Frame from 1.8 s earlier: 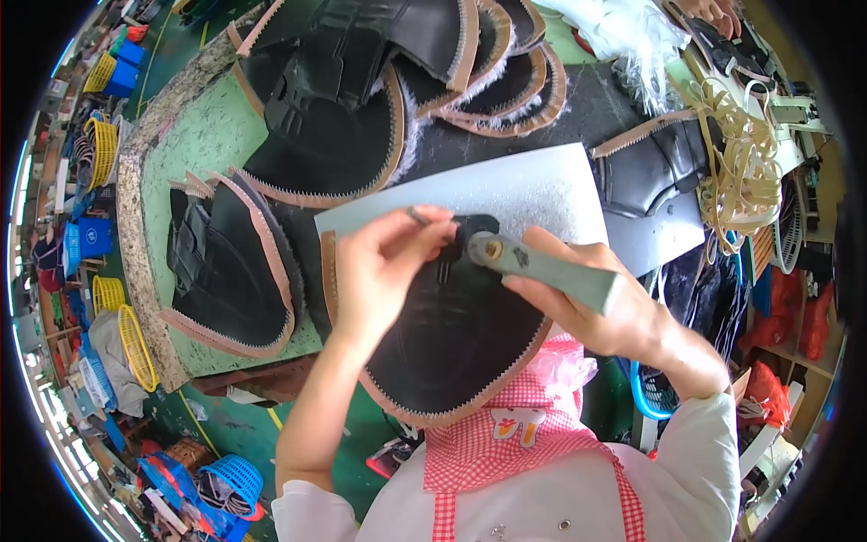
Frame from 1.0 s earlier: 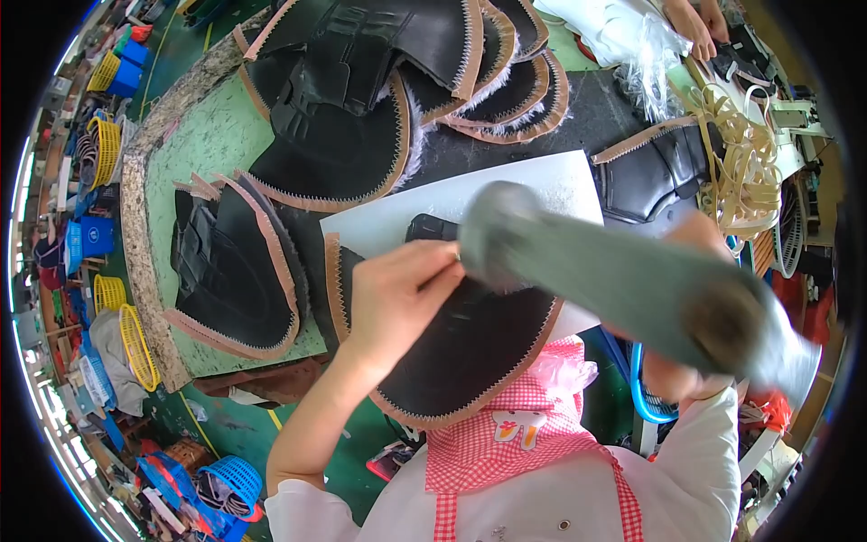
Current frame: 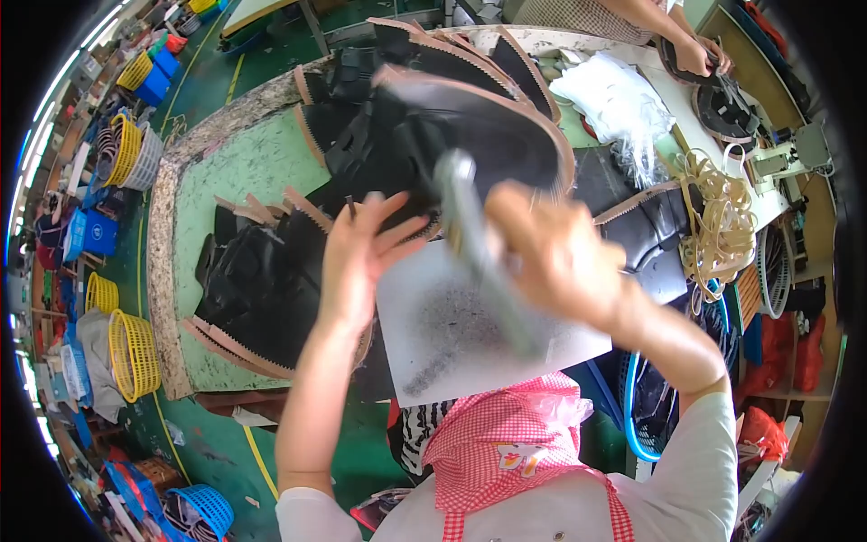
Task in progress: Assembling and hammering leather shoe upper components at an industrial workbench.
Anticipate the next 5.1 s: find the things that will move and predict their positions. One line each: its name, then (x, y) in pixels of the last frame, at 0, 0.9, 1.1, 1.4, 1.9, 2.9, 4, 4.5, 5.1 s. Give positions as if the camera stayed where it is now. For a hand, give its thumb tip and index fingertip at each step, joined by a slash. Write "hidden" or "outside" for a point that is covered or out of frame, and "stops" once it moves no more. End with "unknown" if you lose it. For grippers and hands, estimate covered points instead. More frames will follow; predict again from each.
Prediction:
steel hammer with wooden handle: (484, 251) (554, 310) (557, 313) (557, 316) (557, 299) (570, 296) (573, 246) (496, 143) (498, 390)
thin metal hole punch: (352, 207) (477, 265) (474, 273) (458, 265) (456, 264) (480, 262) hidden (324, 283) (421, 245)
black leather shoe upper with tan trim: (467, 142) (493, 349) (496, 348) (493, 350) (492, 346) (492, 350) (483, 358) (288, 282) (271, 277)
black leather shoe upper with tan trim: hidden hidden hidden hidden hidden hidden (468, 83) (430, 97) (569, 238)
left hand: (383, 208)/(378, 213) (473, 277)/(476, 271) (485, 281)/(487, 270) (474, 272)/(476, 263) (474, 270)/(478, 259) (494, 272)/(496, 263) (492, 284)/(477, 264) (352, 290)/(322, 284) (473, 253)/(437, 256)
right hand: (497, 248)/(507, 234) (535, 323)/(541, 316) (538, 321)/(546, 319) (538, 332)/(541, 315) (539, 314)/(547, 299) (555, 315)/(563, 308) (547, 259)/(564, 246) (508, 157)/(501, 109) (504, 381)/(508, 353)

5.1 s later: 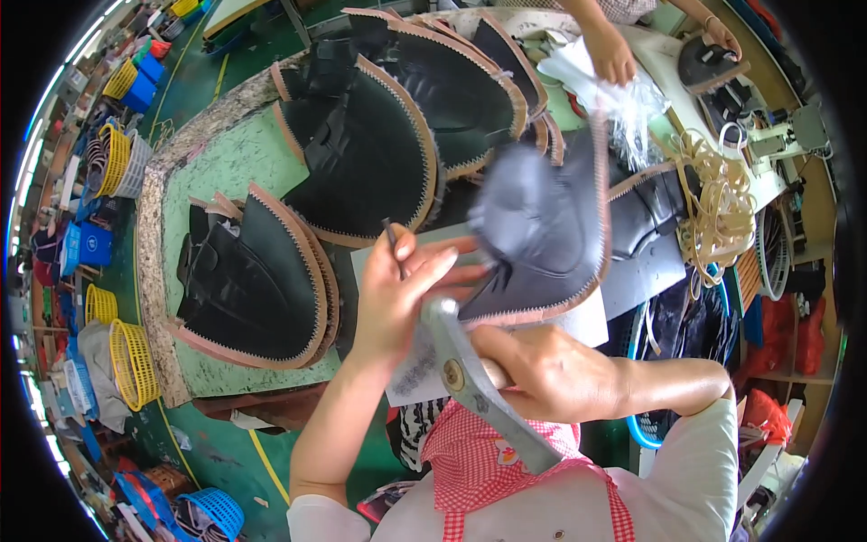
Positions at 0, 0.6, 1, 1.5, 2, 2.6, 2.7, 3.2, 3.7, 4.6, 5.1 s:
steel hammer with wooden handle: (481, 389) (616, 264) (605, 308) (532, 273) (544, 269) (544, 263) (541, 254) (549, 267) (593, 272) (502, 201) (420, 197)
thin metal hole punch: (394, 245) (374, 278) (362, 297) (446, 234) (436, 234) (436, 235) (437, 237) (449, 234) hidden hidden hidden
black leather shoe upper with tan trim: (542, 230) (585, 207) (482, 315) (477, 322) (476, 319) (472, 325) (473, 322) (470, 328) (466, 338) (472, 338) (258, 276)
left hand: (447, 250)/(412, 255) (530, 199)/(510, 187) (388, 309)/(370, 299) (450, 243)/(455, 239) (452, 243)/(453, 232) (450, 242)/(454, 236) (454, 245)/(456, 240) (458, 239)/(462, 227) (472, 263)/(473, 248) (463, 269)/(452, 249) (228, 239)/(210, 239)
right hand: (488, 379)/(488, 351) (570, 286)/(574, 266) (579, 322)/(579, 301) (511, 287)/(523, 272) (523, 274)/(532, 275) (526, 277)/(528, 270) (528, 272)/(527, 261) (531, 286)/(532, 274) (545, 277)/(540, 249) (506, 205)/(501, 179) (428, 187)/(431, 171)

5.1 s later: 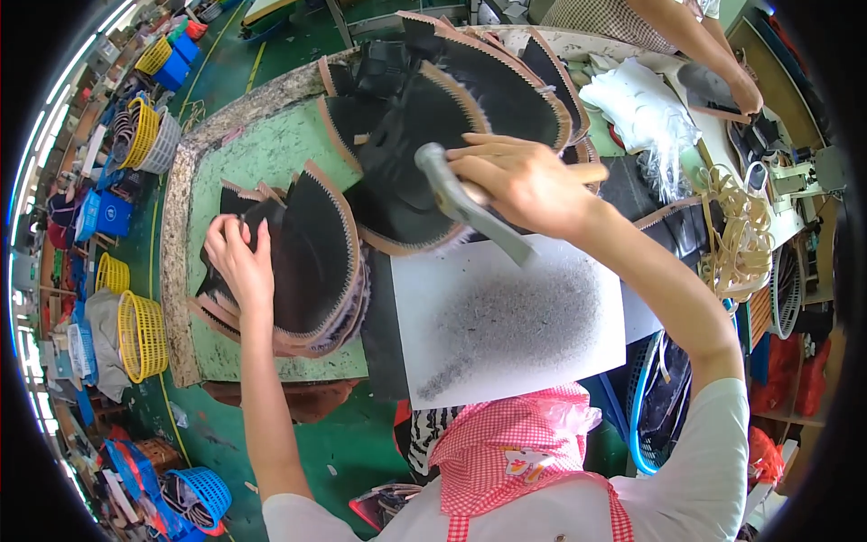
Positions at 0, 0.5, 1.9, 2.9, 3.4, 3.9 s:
steel hammer with wooden handle: (470, 207) (557, 364) (571, 316) (581, 313) (604, 258) (546, 118)
thin metal hole punch: hidden (475, 266) hidden (491, 270) (480, 249) (232, 220)
black leather shoe upper with tan trim: (413, 163) (481, 351) (490, 365) (490, 357) (491, 357) (295, 254)
left hand: (262, 223)/(244, 222) (475, 270)/(480, 258) (493, 291)/(497, 277) (501, 280)/(506, 275) (495, 273)/(481, 261) (254, 221)/(232, 223)
right hand: (478, 199)/(483, 183) (553, 371)/(559, 347) (561, 325)/(565, 311) (562, 329)/(571, 321) (576, 269)/(580, 256) (540, 108)/(538, 94)

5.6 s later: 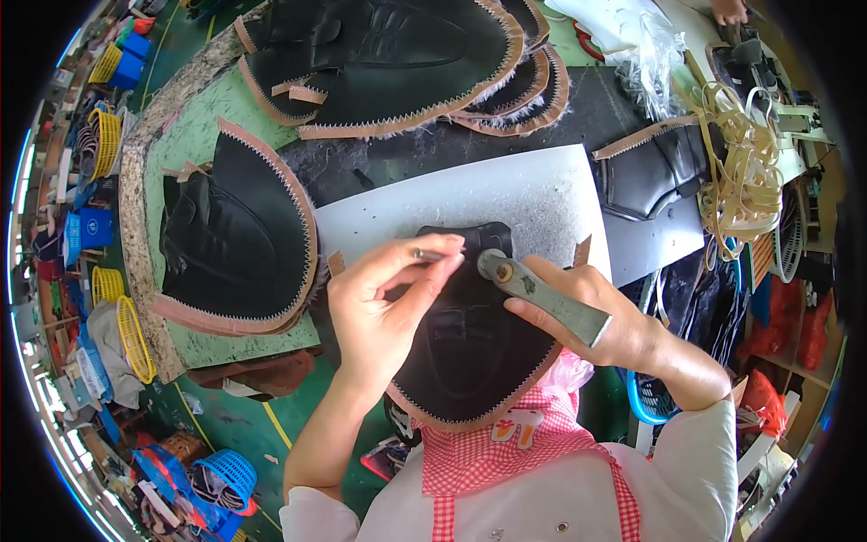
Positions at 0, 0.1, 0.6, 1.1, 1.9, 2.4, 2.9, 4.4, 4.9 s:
steel hammer with wooden handle: (540, 294) (540, 293) (607, 285) (561, 266) (617, 283) (594, 272) (520, 109) (551, 259) (557, 235)
thin metal hole punch: (428, 255) (417, 243) (444, 255) (433, 249) (460, 253) (456, 255) hidden (428, 202) (427, 204)
black leather shoe upper with tan trim: (467, 339) (466, 339) (469, 338) (473, 338) (470, 342) (467, 340) (467, 345) (247, 207) (247, 207)
black leather shoe upper with tan trim: (400, 57) (400, 57) (400, 57) (400, 57) (400, 57) (400, 57) (383, 51) (474, 307) (474, 309)
left hand: (447, 265)/(449, 244) (438, 258)/(438, 239) (453, 263)/(449, 242) (447, 261)/(448, 245) (462, 263)/(463, 243) (468, 265)/(471, 247) (459, 290)/(437, 270) (447, 211)/(449, 200) (441, 213)/(447, 205)
right hand: (515, 305)/(528, 295) (515, 303)/(527, 295) (528, 322)/(542, 284) (530, 303)/(539, 282) (545, 307)/(551, 293) (559, 303)/(552, 272) (530, 117)/(523, 71) (532, 278)/(539, 261) (530, 258)/(533, 237)

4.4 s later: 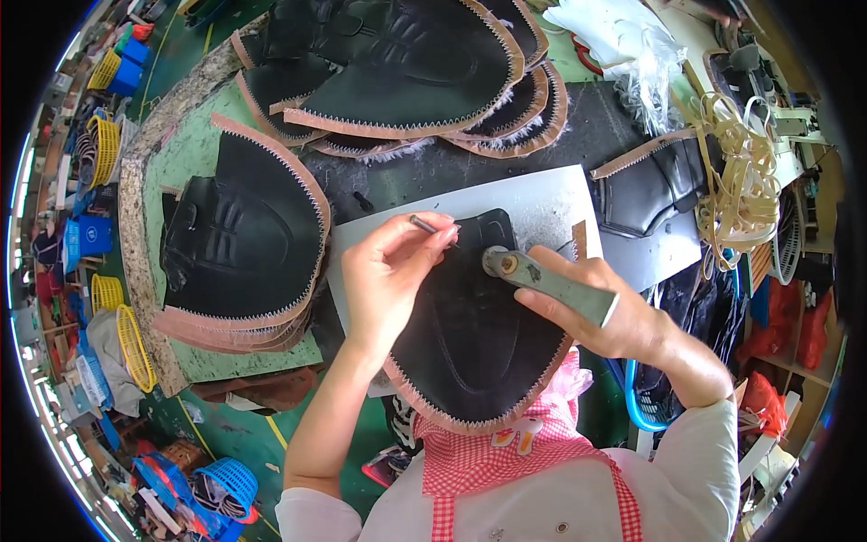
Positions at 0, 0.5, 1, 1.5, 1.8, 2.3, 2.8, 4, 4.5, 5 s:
steel hammer with wooden handle: (546, 282) (552, 258) (552, 271) (624, 267) (559, 270) (565, 248) (457, 89) (528, 282) (538, 263) (527, 263)
thin metal hole punch: (425, 226) (425, 228) (417, 223) (457, 243) (438, 223) (392, 201) hidden (392, 245) (404, 239) (400, 238)
black leather shoe upper with tan trim: (471, 332) (472, 333) (470, 334) (471, 338) (471, 337) (468, 328) (238, 241) stops
black leather shoe upper with tan trim: hidden (380, 41) (380, 41) (380, 41) (380, 41) (380, 41) (363, 39) (459, 333) (458, 330) (453, 337)
left hand: (445, 235)/(447, 224) (439, 237)/(445, 227) (441, 237)/(445, 221) (462, 252)/(462, 232) (451, 234)/(458, 224) (440, 233)/(422, 227) (180, 235)/(159, 246) (409, 257)/(415, 240) (421, 250)/(423, 239) (415, 247)/(424, 237)
right hand: (527, 301)/(535, 283) (526, 281)/(529, 259) (531, 296)/(531, 274) (541, 300)/(544, 265) (532, 290)/(537, 269) (528, 275)/(541, 258) (472, 70)/(465, 50) (506, 306)/(516, 296) (514, 294)/(523, 273) (502, 289)/(508, 267)

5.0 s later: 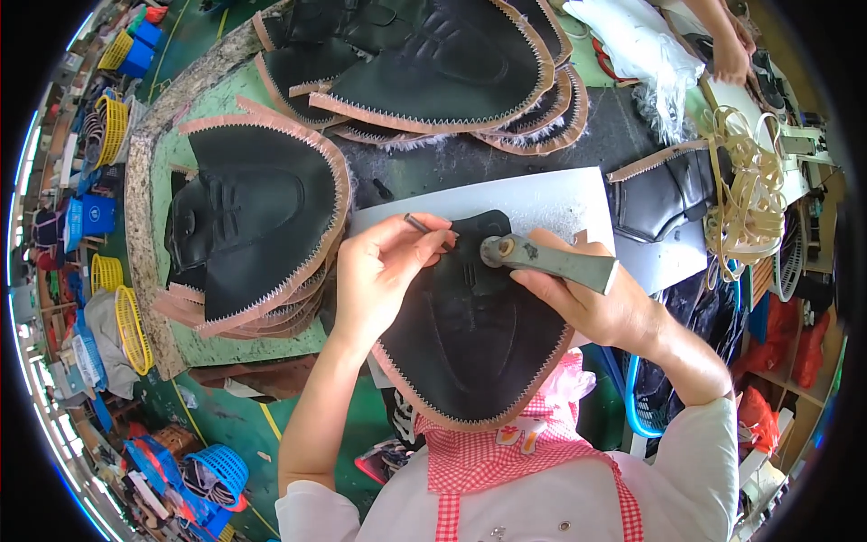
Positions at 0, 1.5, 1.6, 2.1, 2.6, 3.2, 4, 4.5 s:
steel hammer with wooden handle: (546, 259) (559, 262) (598, 254) (551, 279) (537, 267) (531, 92) (575, 284) (603, 264)
thin metal hole punch: (420, 226) (441, 227) (454, 238) (415, 225) hidden hidden (474, 212) (473, 222)
black leather shoe upper with tan trim: (471, 328) (473, 327) (471, 327) (467, 329) (470, 329) (241, 209) (260, 198) (260, 198)
black leather shoe upper with tan trim: (436, 57) (436, 57) (436, 57) (436, 57) (436, 57) (418, 53) (496, 328) (501, 327)
left hand: (435, 236)/(443, 227) (457, 237)/(461, 228) (467, 247)/(465, 239) (434, 233)/(441, 223) (445, 250)/(443, 237) (189, 201)/(168, 218) (483, 225)/(489, 220) (486, 233)/(486, 224)
right hand: (521, 282)/(527, 262) (541, 289)/(544, 269) (544, 289)/(550, 266) (529, 300)/(528, 283) (512, 290)/(507, 254) (532, 90)/(529, 72) (550, 293)/(564, 280) (574, 283)/(585, 257)

